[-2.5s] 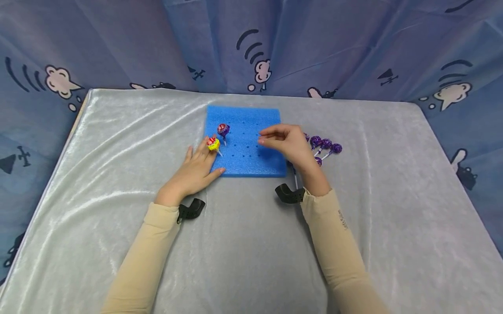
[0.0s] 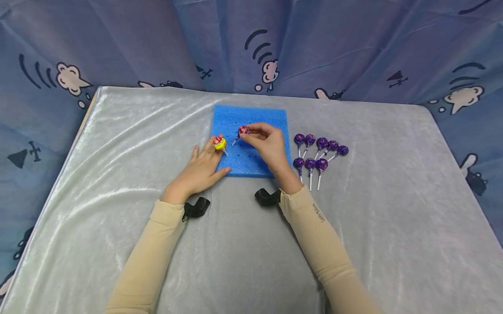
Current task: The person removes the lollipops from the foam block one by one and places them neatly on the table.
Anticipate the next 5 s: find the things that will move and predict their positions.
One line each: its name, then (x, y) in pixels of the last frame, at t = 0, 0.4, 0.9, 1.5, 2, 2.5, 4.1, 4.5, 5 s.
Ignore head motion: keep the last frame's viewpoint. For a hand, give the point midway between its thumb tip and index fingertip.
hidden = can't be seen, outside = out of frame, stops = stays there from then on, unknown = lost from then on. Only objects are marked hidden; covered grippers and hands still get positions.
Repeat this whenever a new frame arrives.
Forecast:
purple lollipop: (243, 133) (244, 132) (256, 126) (279, 132) (316, 141) (336, 156) (333, 169) stops
right hand: (252, 132) (254, 131) (267, 125) (290, 130) (327, 139) (348, 152) (345, 164) (342, 164) (345, 158)

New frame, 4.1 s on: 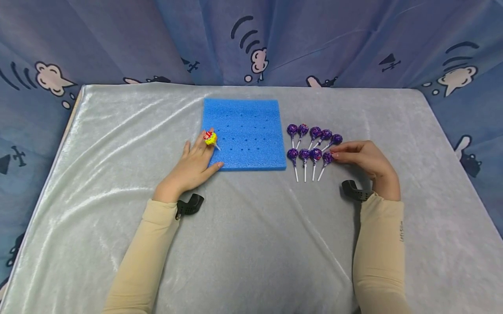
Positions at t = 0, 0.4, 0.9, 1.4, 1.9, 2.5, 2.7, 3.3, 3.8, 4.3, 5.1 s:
yellow lollipop: (211, 139) (211, 139) (211, 139) (211, 139) (211, 139) (211, 139) (211, 139) (211, 139) (211, 138) (216, 134) (269, 122)
right hand: (339, 154) (336, 153) (339, 147) (318, 138) (293, 142) (257, 141) (248, 140) (225, 137) (218, 138) (223, 134) (278, 121)

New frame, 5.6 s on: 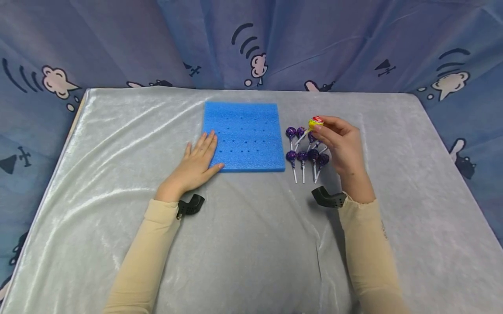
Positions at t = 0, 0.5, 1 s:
yellow lollipop: (314, 125) (327, 128) (344, 132)
right hand: (323, 122) (336, 124) (353, 128)

